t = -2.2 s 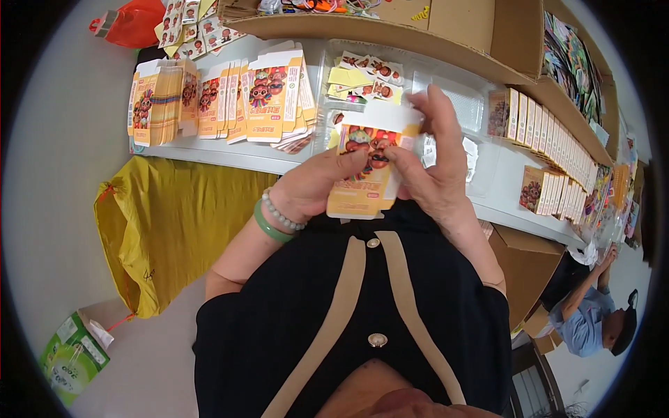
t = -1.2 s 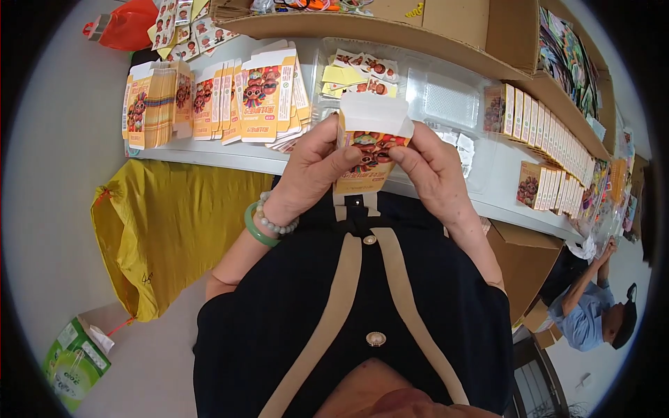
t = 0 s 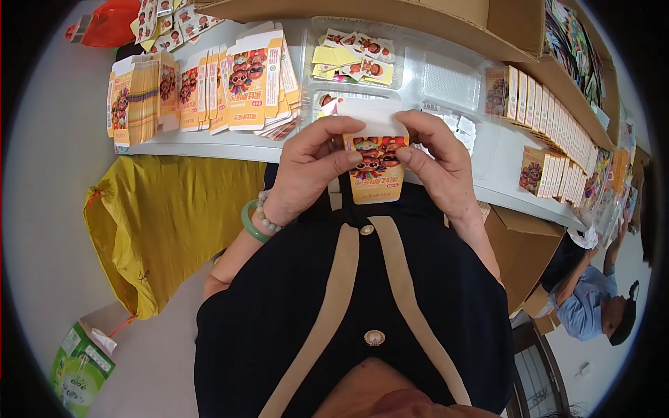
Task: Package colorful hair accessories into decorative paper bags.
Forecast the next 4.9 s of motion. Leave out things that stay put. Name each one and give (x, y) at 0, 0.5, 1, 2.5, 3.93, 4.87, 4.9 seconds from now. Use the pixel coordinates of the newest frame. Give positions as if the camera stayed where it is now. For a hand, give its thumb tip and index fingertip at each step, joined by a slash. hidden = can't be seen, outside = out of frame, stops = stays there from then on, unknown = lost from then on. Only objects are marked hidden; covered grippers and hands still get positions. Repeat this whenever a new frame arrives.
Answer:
orange cartoon-printed paper box: (375, 159) (365, 168) (371, 162) (366, 172) stops
right hand: (397, 155)/(394, 124) (393, 171)/(391, 150) (402, 132)/(382, 126) (406, 151)/(379, 132) (401, 162)/(387, 137) (420, 167)/(405, 146) (419, 165)/(405, 145)

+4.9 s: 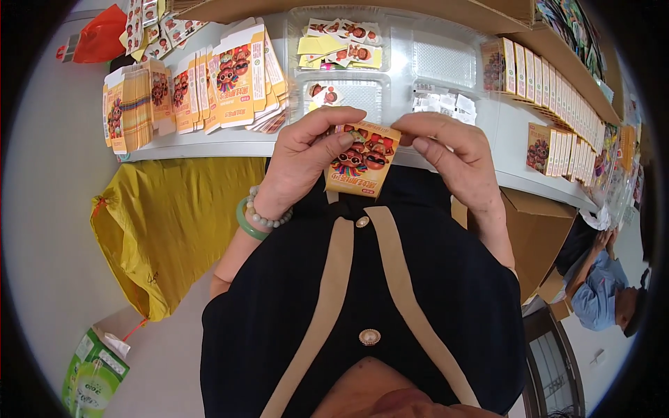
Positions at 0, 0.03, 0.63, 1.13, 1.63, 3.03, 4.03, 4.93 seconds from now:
orange cartoon-printed paper box: (363, 159) (362, 159) (353, 146) (369, 75) (383, 82) (381, 82) (376, 66) (393, 122)
pink and blue card packet: hidden hidden hidden hidden hidden (381, 72) (378, 64) (396, 106)
left hand: (351, 137)/(360, 117) (350, 136)/(360, 116) (331, 92)/(347, 81) (359, 91)/(365, 65) (370, 95)/(374, 71) (361, 97)/(367, 76) (349, 86)/(353, 67) (380, 136)/(391, 106)
right hand: (418, 147)/(400, 127) (417, 146)/(400, 126) (398, 137)/(382, 118) (540, 18)/(539, 6) (518, 7)/(522, 7) (438, 40)/(428, 26) outside (426, 115)/(424, 95)

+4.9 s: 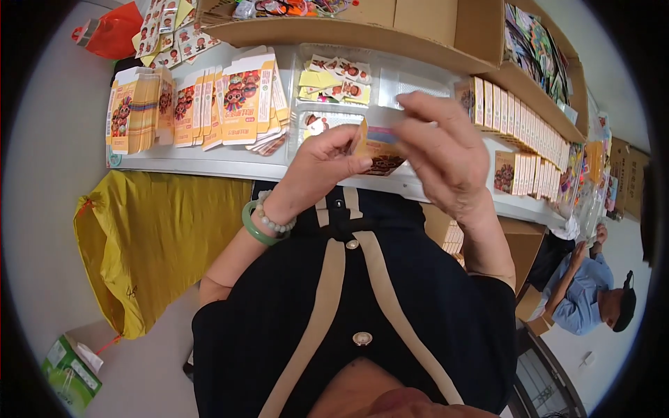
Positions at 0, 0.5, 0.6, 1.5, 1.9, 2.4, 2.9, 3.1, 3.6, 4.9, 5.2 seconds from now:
orange cartoon-printed paper box: (378, 149) (363, 127) (362, 126) (371, 139) (374, 134) (372, 132) (293, 98) (289, 100) (313, 105) (352, 129) (359, 144)
pink and blue card packet: (382, 136) (364, 112) (363, 112) (377, 133) (378, 130) (380, 126) (286, 80) (283, 84) (315, 96) (350, 128) (360, 143)
small white sachet: hidden hidden (402, 136) (396, 129) (407, 120) hidden hidden hidden hidden hidden hidden
cartoon doll sticker: (317, 123) (317, 123) (317, 123) (317, 123) (317, 123) (317, 123) (338, 123) (348, 123) (380, 124) hidden hidden
left hand: (367, 161)/(376, 136) (351, 138)/(354, 119) (351, 139)/(354, 122) (363, 154)/(368, 135) (361, 153)/(367, 131) (359, 151)/(365, 127) (283, 114)/(278, 86) (280, 119)/(276, 90) (303, 128)/(302, 104) (336, 150)/(339, 123) (339, 170)/(343, 139)
right hand: (408, 142)/(409, 125) (413, 149)/(406, 134) (416, 147)/(410, 136) (404, 133)/(396, 120) (410, 128)/(406, 116) (409, 125)/(401, 113) (358, 149)/(344, 140) (326, 136)/(319, 127) (385, 112)/(384, 110) (383, 118)/(362, 115) (384, 139)/(366, 135)

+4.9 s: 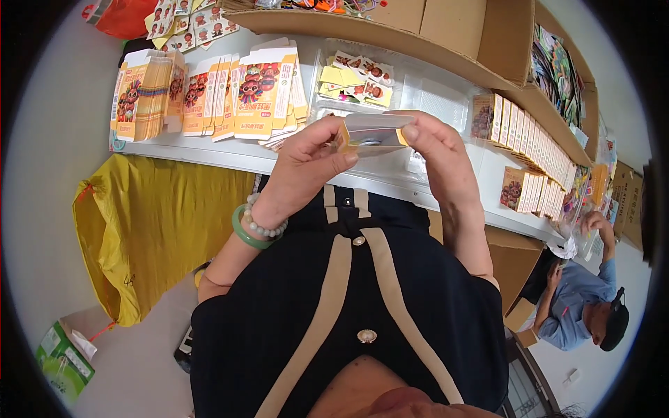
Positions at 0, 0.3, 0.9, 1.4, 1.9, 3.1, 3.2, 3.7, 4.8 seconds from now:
orange cartoon-printed paper box: (374, 136) (383, 155) (354, 200) (362, 194) (369, 193) (373, 204) (373, 203) (366, 203) (496, 187)
pink and blue card packet: (372, 135) (381, 151) (350, 191) (360, 186) (367, 187) hidden hidden hidden hidden
left hand: (356, 156)/(361, 128) (357, 176)/(364, 145) (334, 180)/(352, 175) (344, 169)/(357, 168) (352, 180)/(366, 176) (367, 181)/(375, 175) (365, 180)/(374, 175) (360, 184)/(366, 171) (375, 158)/(384, 143)
right hand: (408, 129)/(385, 122) (406, 149)/(387, 142) (369, 190)/(357, 174) (375, 193)/(363, 164) (384, 186)/(376, 175) (386, 191)/(379, 180) (385, 190)/(378, 181) (383, 187)/(377, 176) (497, 193)/(511, 170)

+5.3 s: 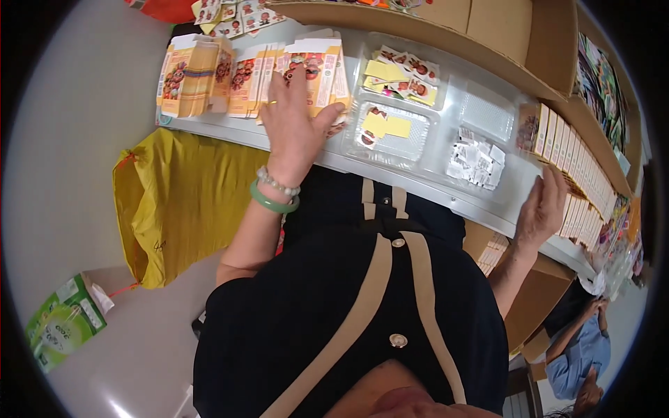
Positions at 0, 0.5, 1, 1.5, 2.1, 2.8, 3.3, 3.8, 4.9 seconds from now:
orange cartoon-printed paper box: (310, 71) (408, 115) (393, 160) (400, 180) (397, 163) (396, 179) (398, 180) (406, 180) (401, 188)
left hand: (334, 108)/(305, 71) (390, 175)/(389, 105) (399, 153)/(416, 148) (411, 207)/(420, 165) (388, 154)/(392, 134) (389, 174)/(392, 163) (391, 166)/(383, 135) (399, 176)/(401, 142) (402, 179)/(410, 145)
right hand: (542, 179)/(547, 167) (424, 134)/(421, 108) (422, 154)/(430, 114) (421, 210)/(420, 193) (416, 173)/(412, 148) (418, 186)/(415, 172) (419, 172)/(418, 154) (426, 157)/(417, 149) (437, 179)/(423, 160)

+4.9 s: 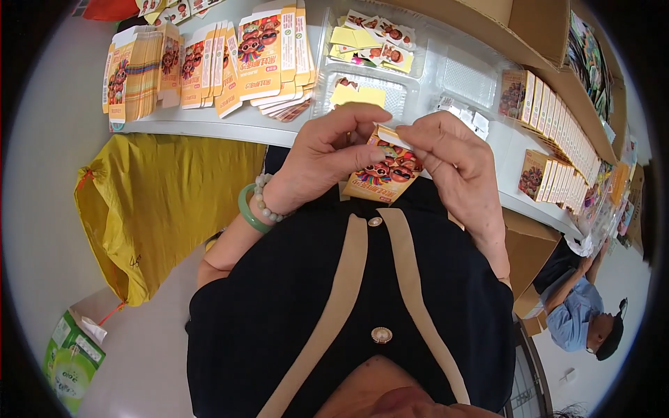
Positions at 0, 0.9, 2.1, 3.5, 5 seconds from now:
orange cartoon-printed paper box: (384, 167) (381, 165) (435, 77) (422, 77) (418, 83)
purple printed card packet: hidden hidden (563, 39) (418, 77) (412, 85)
left hand: (383, 156)/(389, 118) (377, 150)/(386, 125) (426, 86)/(428, 59) (404, 86)/(408, 67) (393, 93)/(393, 78)
right hand: (422, 153)/(406, 134) (426, 159)/(411, 142) (556, 39)/(564, 37) (499, 19)/(496, 12) (457, 20)/(445, 16)

